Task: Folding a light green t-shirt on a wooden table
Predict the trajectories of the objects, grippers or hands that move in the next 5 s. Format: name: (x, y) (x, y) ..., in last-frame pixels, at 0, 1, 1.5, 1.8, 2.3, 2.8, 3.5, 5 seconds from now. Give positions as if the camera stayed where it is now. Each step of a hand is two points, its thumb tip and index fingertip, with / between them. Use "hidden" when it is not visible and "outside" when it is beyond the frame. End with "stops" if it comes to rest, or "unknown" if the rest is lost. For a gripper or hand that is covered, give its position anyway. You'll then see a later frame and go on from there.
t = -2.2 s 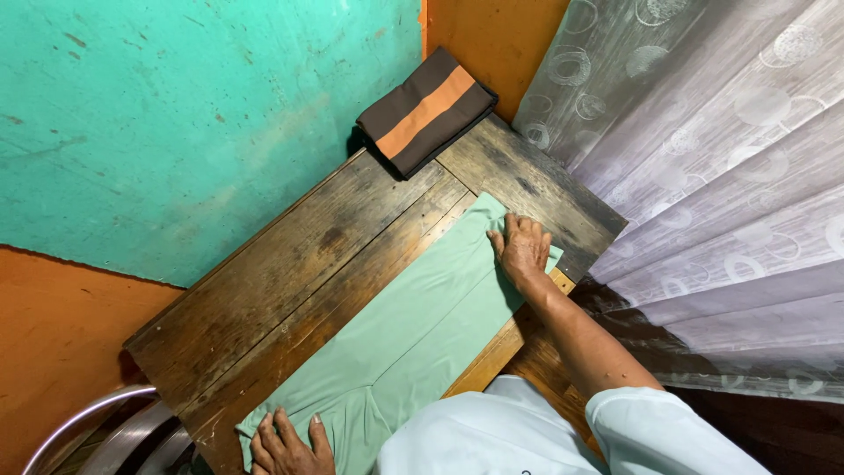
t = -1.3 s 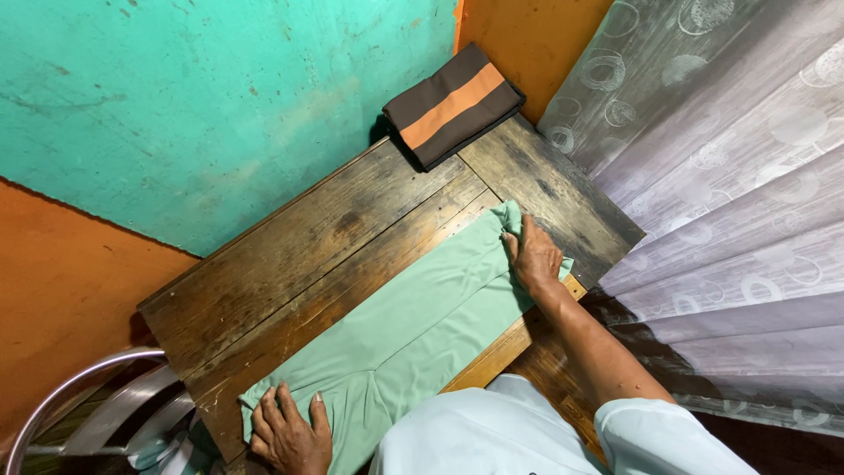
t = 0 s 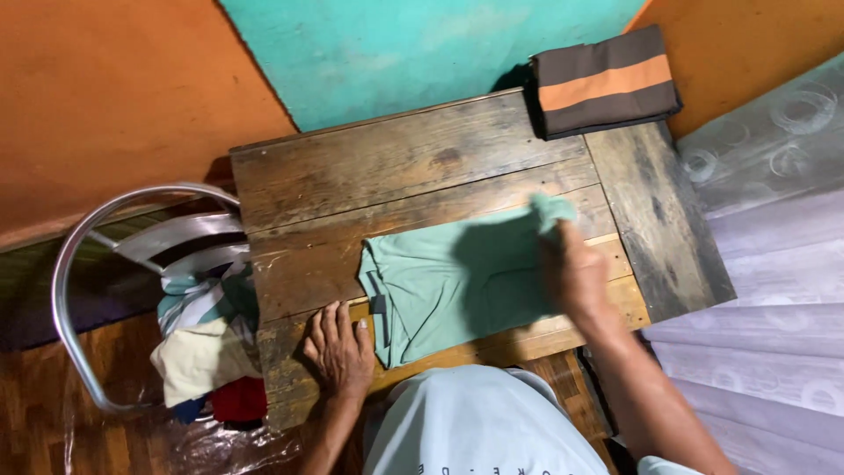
light green t-shirt: (468, 281) (447, 285) (452, 281) (452, 281) (459, 286) (445, 256) (466, 207) (471, 224)
left hand: (363, 324)/(346, 304) (415, 354)/(401, 320) (390, 322)/(392, 315) (372, 282)/(361, 265) (389, 359)/(382, 343) (379, 358)/(353, 334) (405, 318)/(402, 307) (442, 323)/(433, 310)
right hand: (546, 247)/(556, 223) (499, 287)/(506, 261) (516, 291)/(528, 264) (502, 277)/(516, 261) (406, 252)/(407, 216) (437, 198)/(441, 199) (538, 255)/(545, 241) (544, 287)/(547, 295)

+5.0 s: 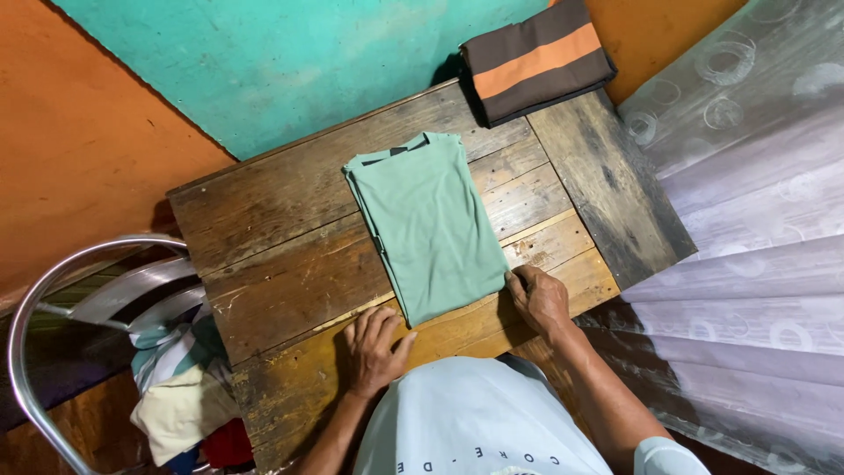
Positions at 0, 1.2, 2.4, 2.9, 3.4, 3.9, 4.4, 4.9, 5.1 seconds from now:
left hand: (412, 332)/(401, 322) (437, 309)/(431, 287) (450, 301)/(425, 262) stops
right hand: (508, 276)/(513, 283) (491, 275)/(489, 259) (450, 214)/(451, 184) (421, 208)/(416, 177) (380, 226)/(366, 195) (392, 240)/(378, 211) (428, 186)/(425, 156) (453, 214)/(453, 183) (456, 213)/(460, 184)

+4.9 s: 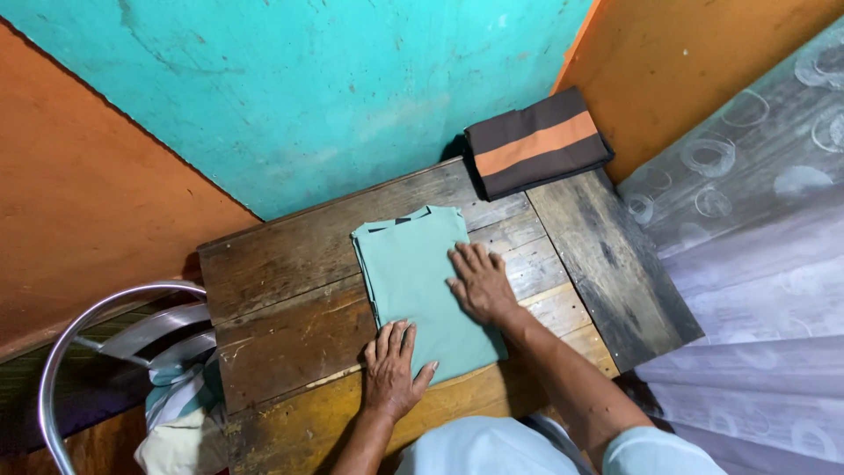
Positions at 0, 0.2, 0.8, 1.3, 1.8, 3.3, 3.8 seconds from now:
light green t-shirt: (427, 293) (427, 293) (427, 293) (427, 293) (423, 297) (428, 330) (431, 329)
left hand: (434, 364)/(414, 328) (435, 364)/(415, 328) (417, 339)/(401, 307) (422, 390)/(411, 354) (407, 384)/(408, 378) (368, 325)/(375, 324) (397, 331)/(380, 323)
right hand: (444, 282)/(448, 252) (449, 281)/(455, 253) (450, 324)/(452, 294) (459, 382)/(458, 348) (446, 383)/(447, 365) (447, 283)/(453, 272) (472, 313)/(479, 304)

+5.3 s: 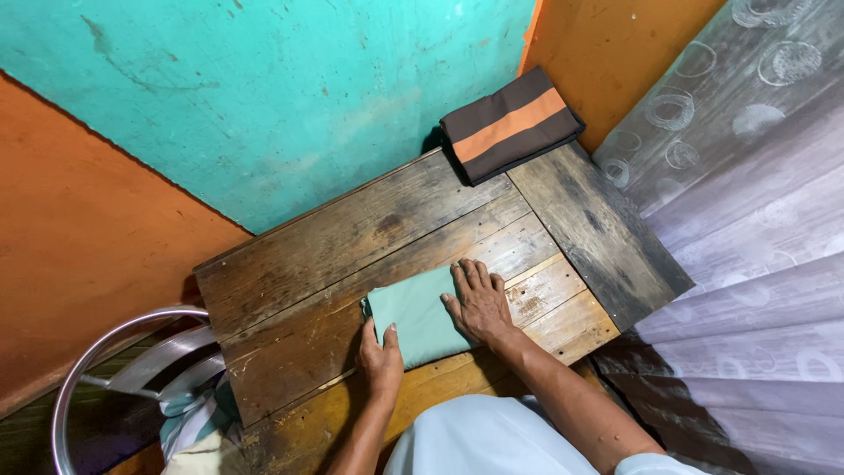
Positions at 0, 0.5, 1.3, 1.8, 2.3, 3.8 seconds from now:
left hand: (389, 326)/(371, 318) (429, 315)/(406, 288) (416, 321)/(396, 297) (417, 325)/(391, 299) (417, 326)/(391, 300) (408, 326)/(361, 320)
right hand: (444, 295)/(453, 265) (441, 296)/(449, 267) (425, 314)/(427, 283) (447, 298)/(457, 268) (443, 301)/(450, 272) (460, 310)/(472, 281)

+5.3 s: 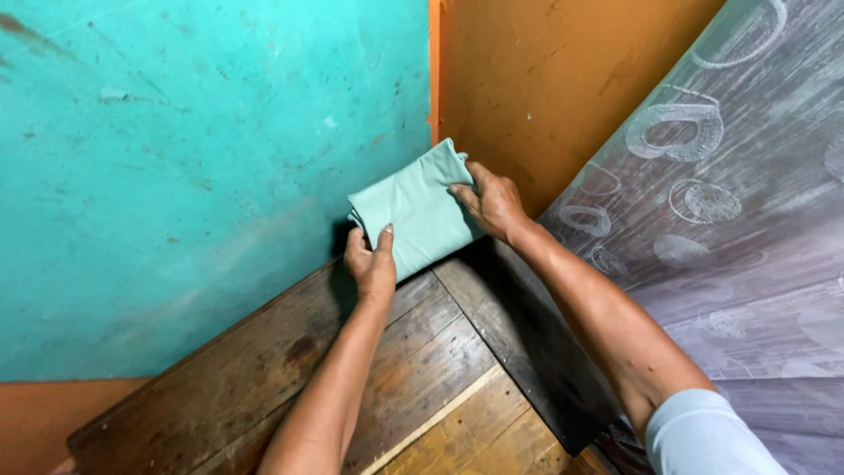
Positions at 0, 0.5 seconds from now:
left hand: (391, 229)/(375, 228) (390, 248)/(385, 249)

